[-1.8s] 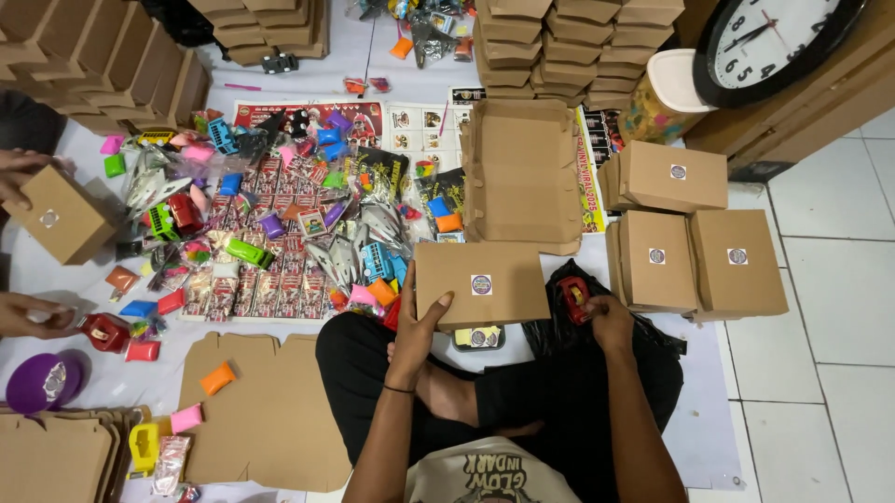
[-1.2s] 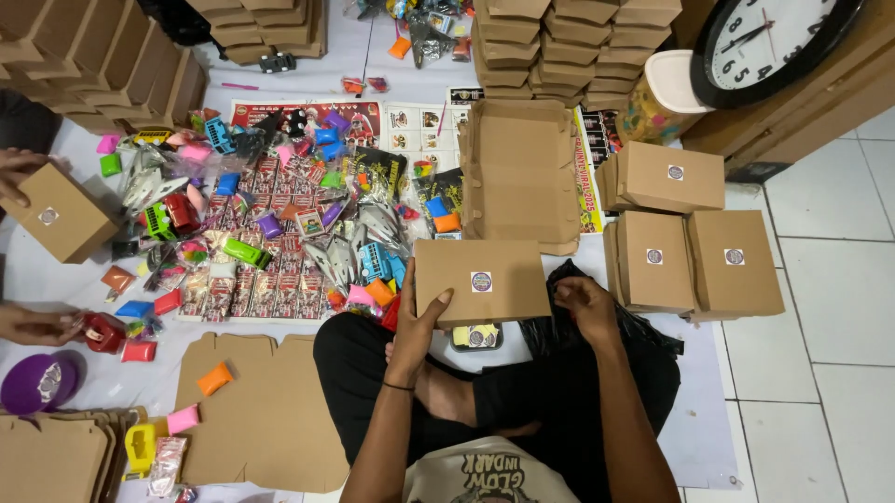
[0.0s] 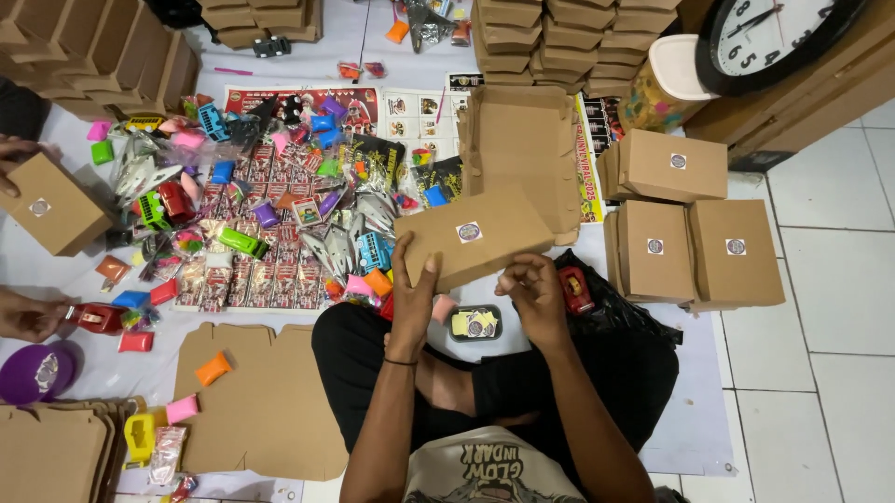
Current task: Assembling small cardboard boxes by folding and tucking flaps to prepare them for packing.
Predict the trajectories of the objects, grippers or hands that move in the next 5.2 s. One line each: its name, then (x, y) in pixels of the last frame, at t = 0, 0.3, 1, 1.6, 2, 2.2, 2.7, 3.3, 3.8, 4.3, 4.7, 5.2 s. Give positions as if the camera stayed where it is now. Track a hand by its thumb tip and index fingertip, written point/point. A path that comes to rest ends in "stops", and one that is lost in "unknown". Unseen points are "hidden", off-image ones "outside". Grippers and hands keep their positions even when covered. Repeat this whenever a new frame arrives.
closed cardboard box with round sticker: (471, 236) (476, 235) (476, 234) (474, 236) (472, 237) (475, 240) (479, 245) (548, 281) (619, 233) (682, 216) (672, 215) (679, 218)
left hand: (426, 257)/(403, 234) (463, 282)/(412, 242) (465, 280)/(414, 243) (464, 281)/(413, 244) (464, 281)/(413, 245) (465, 283)/(415, 246) (471, 286)/(421, 249) (521, 313)/(494, 240) (584, 249)/(565, 237) (670, 250)/(639, 220) (649, 248)/(622, 222) (659, 247)/(631, 225)
right hand: (505, 278)/(515, 258) (501, 280)/(522, 261) (499, 272)/(529, 260) (495, 272)/(528, 260) (488, 276)/(548, 237) (486, 274)/(552, 235) (491, 280)/(550, 233) (605, 263)/(604, 253) (652, 262)/(663, 267) (699, 251)/(700, 257) (682, 258)/(686, 261) (694, 261)/(699, 274)

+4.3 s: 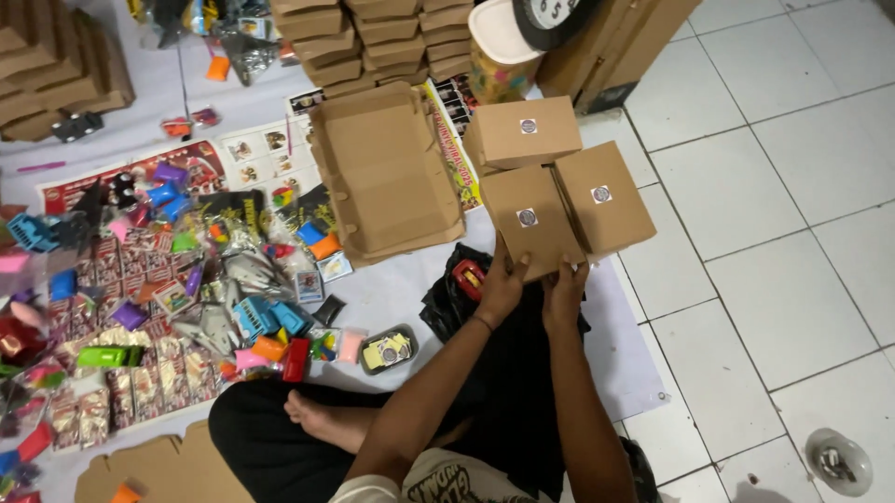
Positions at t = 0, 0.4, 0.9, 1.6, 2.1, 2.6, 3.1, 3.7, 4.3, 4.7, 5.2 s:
closed cardboard box with round sticker: (530, 221) (535, 212) (543, 213) (542, 247) stops
unfolded cardboard box blank: (387, 170) (387, 170) (387, 170) (411, 172) (403, 186) (395, 183) (394, 160) (396, 219) (384, 247) (386, 248) (388, 254)
left hand: (534, 253)/(505, 226) (527, 247)/(501, 224) (536, 244)/(512, 225) (397, 250)/(389, 237) (383, 257)/(374, 248) (386, 258)/(375, 244) (379, 249)/(373, 239) (367, 246)/(371, 238) (315, 246)/(301, 222) (321, 260)/(313, 232) (321, 268)/(311, 234)
right hand: (565, 245)/(575, 247) (561, 250)/(569, 249) (572, 250)/(585, 258) (473, 245)/(479, 237) (457, 239)/(469, 229) (467, 236)/(468, 222) (467, 182)/(467, 180) (465, 228)/(460, 222) (475, 249)/(478, 221) (461, 243)/(462, 229) (459, 240)/(462, 230)

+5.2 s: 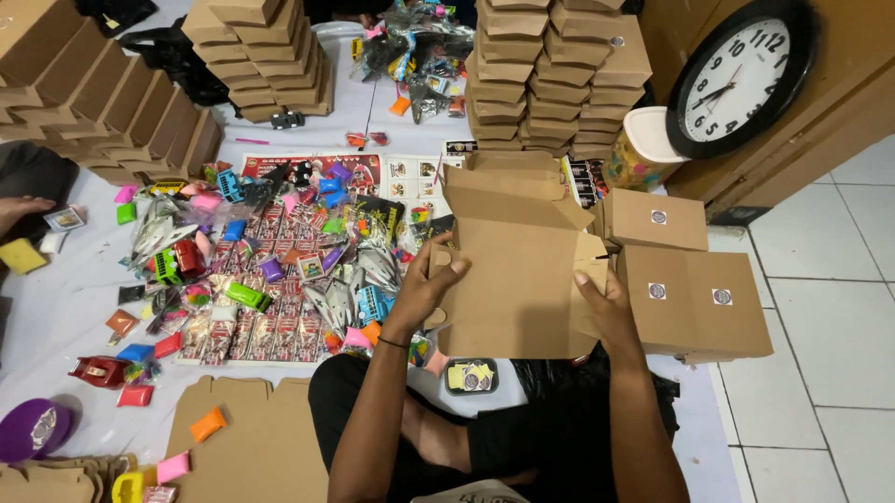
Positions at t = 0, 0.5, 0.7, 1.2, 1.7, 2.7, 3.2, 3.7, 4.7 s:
unfolded cardboard box blank: (519, 267) (508, 283) (508, 277) (508, 268) (510, 258) (512, 267) (516, 276) (512, 287) (512, 291)
left hand: (463, 264)/(454, 235) (440, 252)/(440, 237) (442, 255)/(442, 237) (444, 256)/(445, 243) (443, 259)/(449, 241) (449, 261)/(453, 241) (451, 267)/(455, 247) (444, 255)/(454, 224) (436, 254)/(450, 230)
right hand: (580, 272)/(581, 266) (564, 283)/(572, 263) (571, 274)/(569, 265) (569, 282)/(573, 267) (576, 267)/(584, 257) (572, 269)/(573, 260) (577, 265)/(581, 246) (570, 262)/(581, 245) (581, 257)/(583, 245)

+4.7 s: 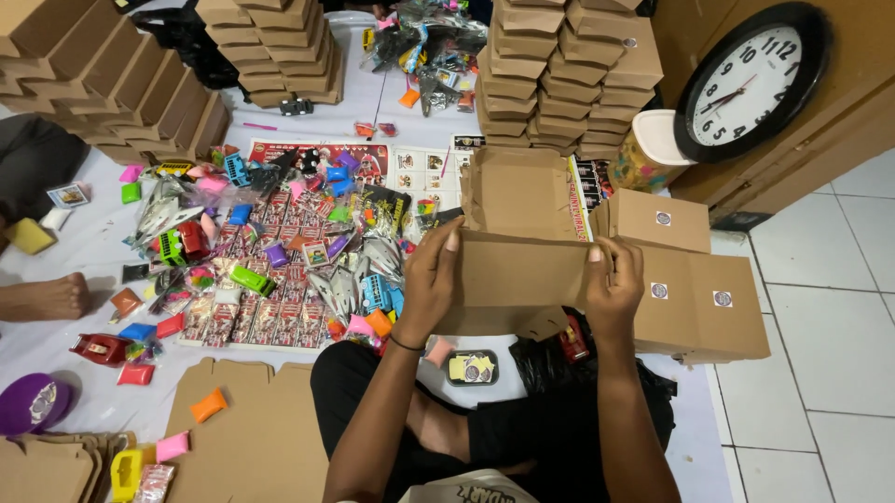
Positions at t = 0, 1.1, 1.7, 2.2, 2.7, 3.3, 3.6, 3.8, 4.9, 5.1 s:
unfolded cardboard box blank: (523, 281) (514, 278) (519, 274) (520, 268) (515, 263) (515, 265) (508, 273) stops
left hand: (450, 240)/(465, 218) (497, 250)/(490, 223) (486, 258)/(451, 254) (499, 267)/(469, 261) (483, 282)/(463, 271) (464, 265)/(476, 261) (473, 267)/(481, 263) (476, 269)/(482, 262) stops
right hand: (593, 250)/(595, 239) (540, 259)/(557, 251) (579, 246)/(588, 238) (508, 268)/(506, 256) (500, 264)/(489, 274) (493, 270)/(490, 267) stops

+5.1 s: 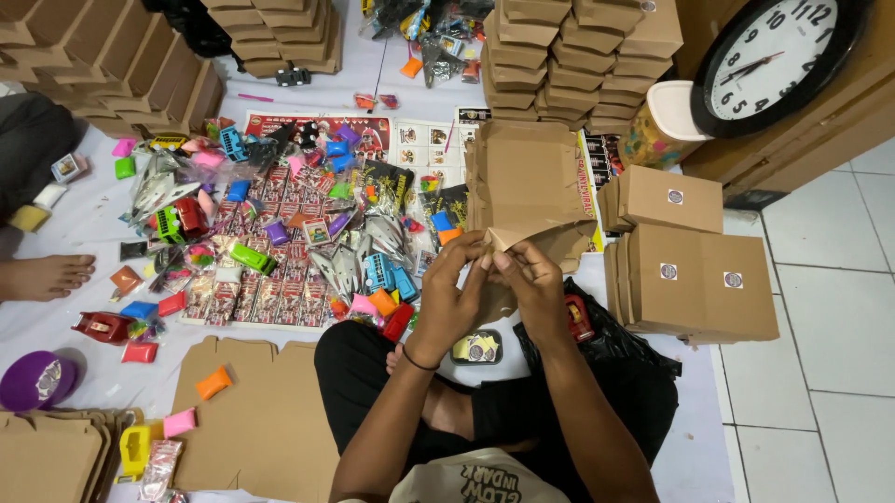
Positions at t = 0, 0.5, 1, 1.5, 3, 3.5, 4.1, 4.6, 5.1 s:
unfolded cardboard box blank: (520, 256) (522, 251) (523, 255) (525, 259) (509, 243) (515, 238) stops
left hand: (488, 258)/(492, 252) (489, 257)/(489, 255) (487, 256)/(493, 248) (489, 256)/(490, 250) (488, 255)/(487, 216) (487, 259)/(495, 222) (495, 270)/(506, 232) stops
right hand: (499, 255)/(494, 253) (505, 259)/(496, 256) (505, 251)/(492, 245) (503, 253)/(491, 259) (500, 257)/(487, 256) (497, 268)/(483, 244) (494, 274)/(481, 256) (497, 272)/(485, 258) (492, 267)/(478, 270)

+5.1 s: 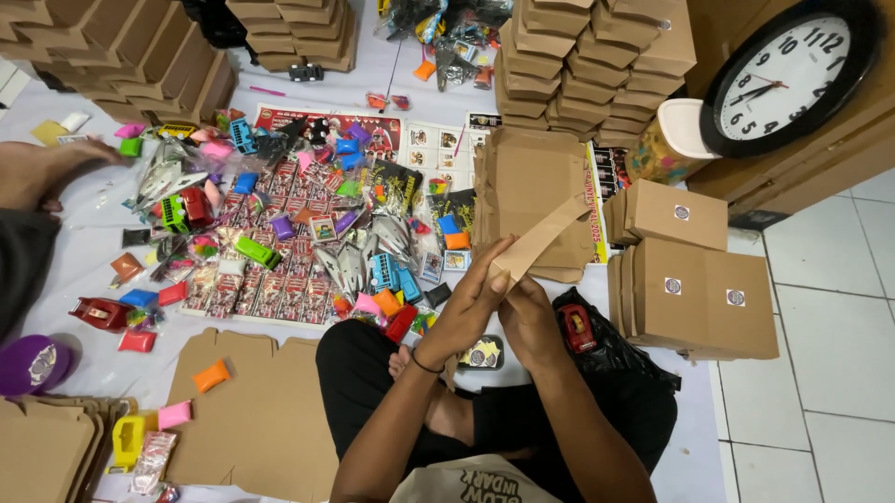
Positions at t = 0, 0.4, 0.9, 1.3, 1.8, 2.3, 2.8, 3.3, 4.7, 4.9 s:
unfolded cardboard box blank: (529, 250) (532, 253) (535, 256) (535, 251) (537, 259) (542, 261) (546, 261) (514, 298) (510, 277) (512, 282)
left hand: (505, 277)/(513, 239) (502, 272)/(514, 236) (508, 272)/(519, 238) (486, 270)/(517, 244) (498, 272)/(517, 246) (500, 273)/(524, 246) (495, 275)/(510, 244) (420, 253)/(463, 239) (527, 269)/(535, 234) (528, 272)/(536, 239)
right hand: (502, 275)/(488, 277) (501, 277)/(495, 291) (506, 281)/(493, 286) (503, 289)/(491, 285) (505, 285)/(489, 287) (507, 291)/(497, 276) (503, 287)/(503, 284) (611, 259)/(643, 250) (537, 288)/(547, 262) (548, 279)/(549, 269)

